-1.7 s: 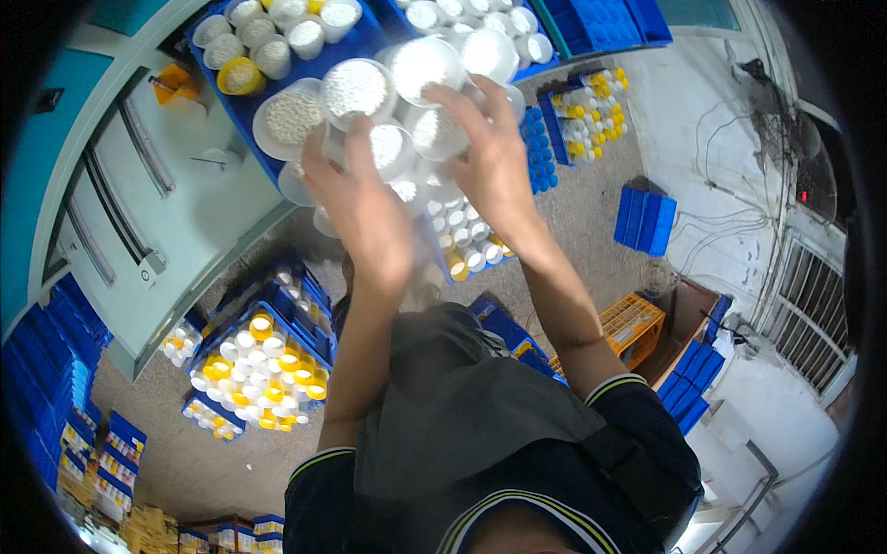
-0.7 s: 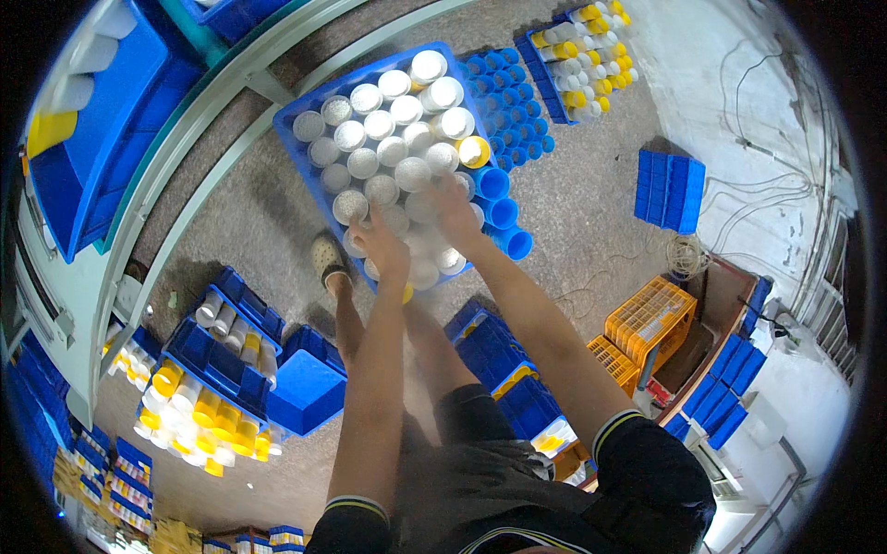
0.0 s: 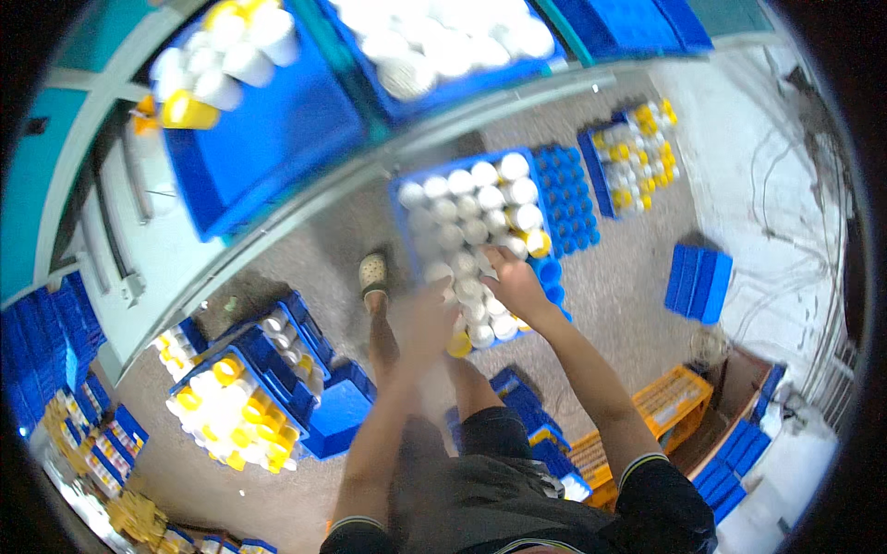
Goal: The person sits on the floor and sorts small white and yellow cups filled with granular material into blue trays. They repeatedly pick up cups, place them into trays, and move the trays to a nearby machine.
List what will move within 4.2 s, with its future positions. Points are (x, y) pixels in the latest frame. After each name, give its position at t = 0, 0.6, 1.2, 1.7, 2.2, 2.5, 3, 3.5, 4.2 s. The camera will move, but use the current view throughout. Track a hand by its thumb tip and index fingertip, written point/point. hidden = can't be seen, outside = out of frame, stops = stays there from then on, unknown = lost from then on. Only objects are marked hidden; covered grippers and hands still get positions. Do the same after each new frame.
bunch of white and yellow cups of white beads: (222, 58) (239, 54) (206, 111) (462, 274) (468, 221) (460, 221) (476, 186) stops
bunch of white cups of white beads: (450, 39) (450, 39) (450, 39) (450, 39) (450, 39) (450, 39) (450, 39) (450, 45) (531, 238)
left hand: (444, 306)/(438, 272) (220, 85)/(217, 60) (174, 204)/(136, 134) (429, 322)/(427, 274) (440, 243)/(440, 207) (451, 250)/(432, 203) (448, 106)/(431, 53) (432, 53)/(412, 20) (500, 286)/(513, 219)
right hand: (484, 271)/(474, 242) (258, 50)/(247, 33) (209, 130)/(190, 76) (489, 298)/(474, 268) (489, 226)/(477, 198) (481, 223)/(472, 202) (505, 62)/(489, 24) (481, 49)/(453, 14) (574, 272)/(571, 219)

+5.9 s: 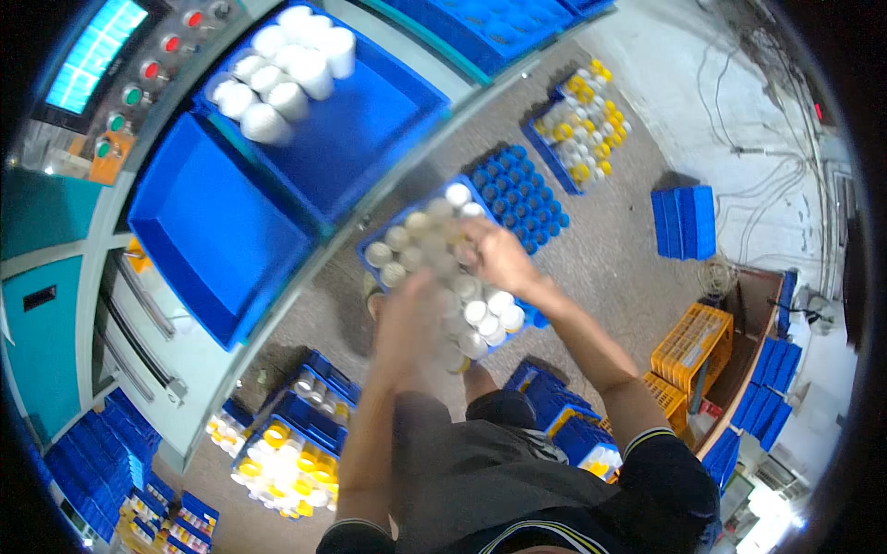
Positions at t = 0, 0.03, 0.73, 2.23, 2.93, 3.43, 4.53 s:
bunch of white cups of white beads: (281, 72) (281, 72) (291, 81) (424, 250) (421, 252) (430, 249) (430, 249)
large blue plastic tray: (219, 233) (219, 233) (219, 233) (219, 233) (219, 233) (209, 227) (678, 360)
large blue plastic tray: (333, 118) (333, 118) (333, 118) (333, 118) (333, 118) (319, 109) (662, 495)
left hand: (436, 303)/(425, 274) (413, 275)/(401, 247) (281, 107)/(259, 89) (415, 279)/(401, 252) (416, 290)/(397, 256) (230, 294)/(254, 286) (628, 375)/(623, 361)
right hand: (464, 253)/(453, 230) (447, 226)/(438, 200) (303, 69)/(283, 57) (446, 249)/(430, 232) (445, 263)/(441, 234) (367, 132)/(373, 145) (609, 513)/(610, 498)

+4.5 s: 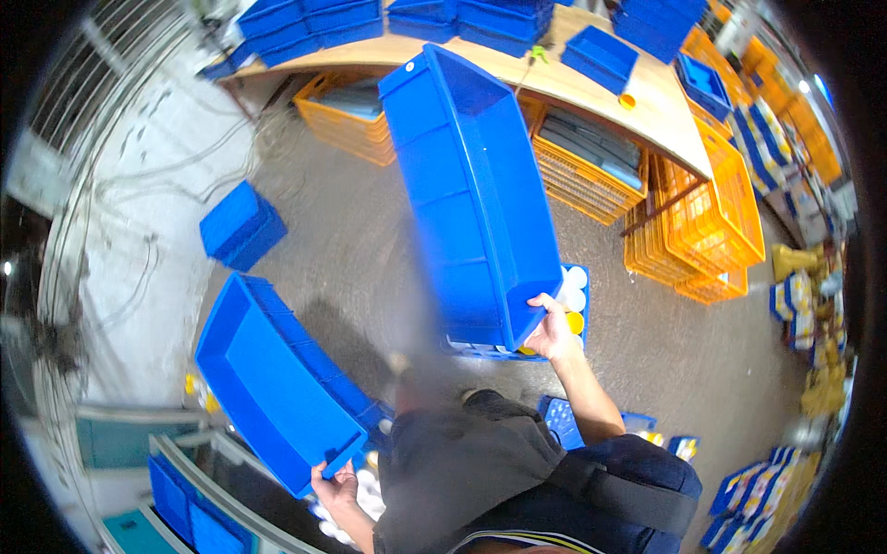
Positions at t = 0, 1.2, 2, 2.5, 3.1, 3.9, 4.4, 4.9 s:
large blue plastic tray: (284, 385) (349, 63) (439, 1) (439, 1) (439, 1) hidden hidden hidden
large blue plastic tray: (471, 201) outside outside outside outside hidden hidden hidden
small blue plastic tray: (600, 58) (608, 40) (661, 31) hidden hidden hidden hidden hidden
left hand: (321, 462)/(320, 450) (337, 105)/(340, 107) (464, 76)/(462, 76) (356, 229)/(351, 246) (331, 282)/(339, 293) (392, 298)/(398, 300) (273, 319)/(293, 328) (278, 301)/(302, 317)
right hand: (528, 300)/(510, 293) (625, 79)/(618, 83) (672, 92)/(680, 94) (529, 105)/(530, 104) (442, 128)/(442, 130) (231, 234)/(235, 235) (220, 299)/(222, 299) (257, 280)/(251, 290)

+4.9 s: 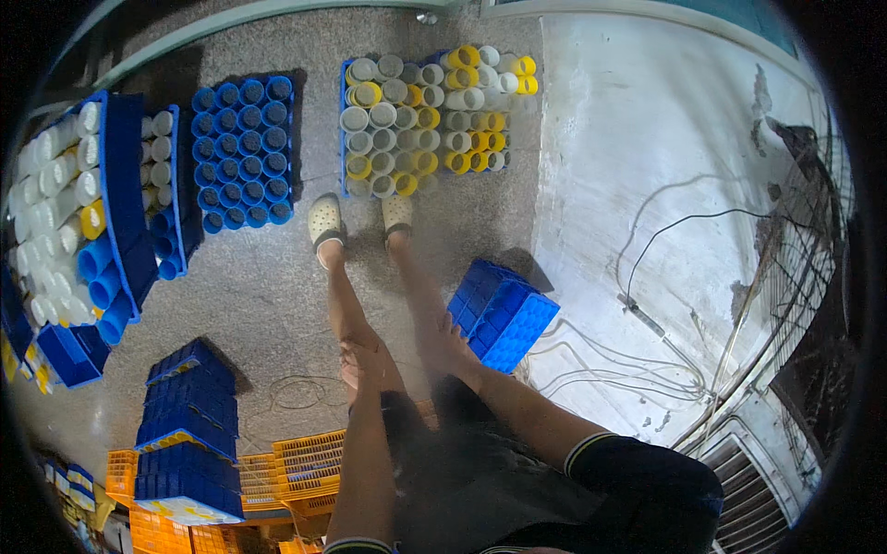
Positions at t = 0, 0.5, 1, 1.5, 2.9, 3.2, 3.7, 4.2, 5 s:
left hand: (380, 348)/(338, 341) (401, 353)/(358, 357) (369, 292)/(348, 284) (339, 171)/(380, 186) (453, 234)/(450, 222) (451, 229)/(448, 215) (458, 235)/(454, 220) (448, 254)/(450, 238) (446, 253)/(450, 238)
right hand: (430, 344)/(436, 319) (444, 186)/(458, 159) (432, 208)/(441, 182) (443, 157)/(445, 135) (456, 131)/(472, 104) (462, 126)/(480, 102) (455, 135)/(474, 104) stops

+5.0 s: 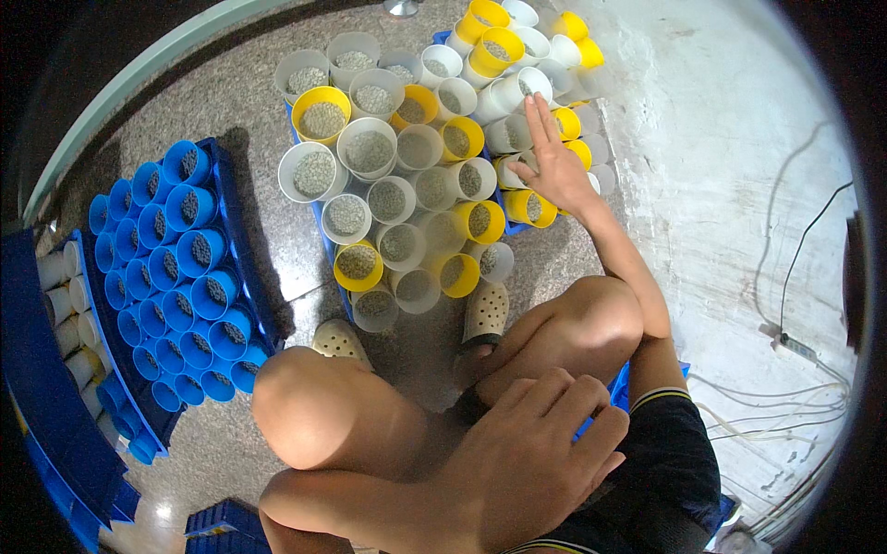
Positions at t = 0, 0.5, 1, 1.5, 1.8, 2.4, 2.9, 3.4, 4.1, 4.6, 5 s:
bunch of translucent cups of grey granules: (342, 73) (342, 73) (342, 73) (342, 73) (342, 73) (342, 73) (328, 65) (338, 65) (253, 55) (257, 77) (255, 72)
bunch of yellow and white cups of grey granules: (333, 145) (333, 145) (333, 145) (333, 145) (333, 145) (333, 145) (330, 141) (333, 148) (320, 27) (313, 53) (308, 50)
left hand: (596, 437)/(609, 412) (603, 445)/(616, 424) (606, 448)/(616, 435) (597, 445)/(611, 430) (601, 461)/(620, 428) (592, 428)/(597, 393) (284, 67)/(302, 44) (310, 64)/(318, 67) (234, 57)/(232, 61) (243, 72)/(244, 71) (239, 68)/(251, 63)
right hand: (513, 165)/(531, 98) (513, 164)/(531, 98) (515, 165)/(531, 100) (512, 164)/(527, 99) (512, 165)/(525, 102) (426, 158)/(416, 108) (340, 139)/(340, 137) (341, 146)/(337, 151) (324, 20)/(328, 18) (304, 52)/(306, 54) (305, 60)/(311, 54)

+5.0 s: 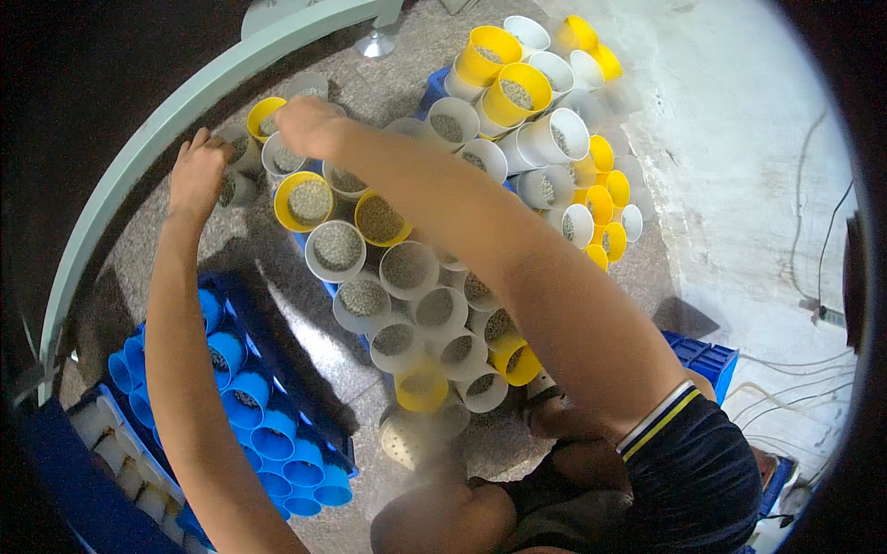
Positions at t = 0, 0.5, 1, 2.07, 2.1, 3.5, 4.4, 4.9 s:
large bunch of white and yellow cups of grey granules: (441, 339) (441, 339) (452, 334) (450, 333) (449, 333) (601, 177) (606, 190) (606, 190)
few translucent cups of grey granules: hidden hidden hidden hidden hidden (502, 406) (455, 392) (589, 341)
few yellow and translucent cups of grey granules: hidden hidden hidden hidden hidden (551, 349) (513, 346) (666, 263)
left hand: (213, 169)/(224, 159) (354, 315)/(349, 286) (440, 381)/(426, 325) (446, 382)/(414, 318) (446, 381)/(415, 317) (595, 197)/(586, 175) (441, 420)/(446, 410) (558, 364)/(571, 346)
right hand: (284, 140)/(290, 130) (439, 223)/(425, 194) (502, 339)/(480, 287) (499, 332)/(480, 292) (497, 334)/(480, 291) (636, 153)/(631, 139) (526, 368)/(514, 358) (673, 276)/(668, 269)

